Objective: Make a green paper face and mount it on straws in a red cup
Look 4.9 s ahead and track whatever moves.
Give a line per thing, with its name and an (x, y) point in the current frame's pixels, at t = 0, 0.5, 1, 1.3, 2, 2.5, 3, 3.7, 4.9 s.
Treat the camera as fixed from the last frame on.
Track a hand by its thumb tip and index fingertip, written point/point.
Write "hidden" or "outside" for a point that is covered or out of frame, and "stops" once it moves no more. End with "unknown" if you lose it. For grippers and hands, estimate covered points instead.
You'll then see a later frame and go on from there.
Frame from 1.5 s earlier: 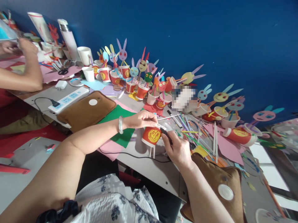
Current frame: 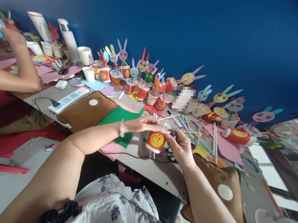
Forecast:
red paper cup with gold emblem: (156, 140) (156, 140) (157, 140) (161, 135) (163, 135) (162, 132) (162, 132) (160, 130) (160, 136)
small dark-handled scissors: (175, 134) (174, 134) (174, 134) (172, 139) (171, 141) (172, 139) (167, 139) (170, 134) (167, 133)
left hand: (162, 130)/(161, 132) (163, 132)/(160, 132) (163, 132)/(160, 132) (165, 129)/(162, 129) (167, 134)/(164, 135) (166, 134)/(164, 135) (164, 134)/(162, 135) (164, 126)/(161, 127) (164, 129)/(162, 131)
right hand: (167, 134)/(166, 135) (166, 133)/(166, 136) (166, 133)/(169, 131) (165, 135)/(166, 135) (167, 138)/(166, 135) (167, 136)/(166, 136) (167, 138)/(165, 135) (163, 133)/(167, 136) (164, 133)/(168, 141)

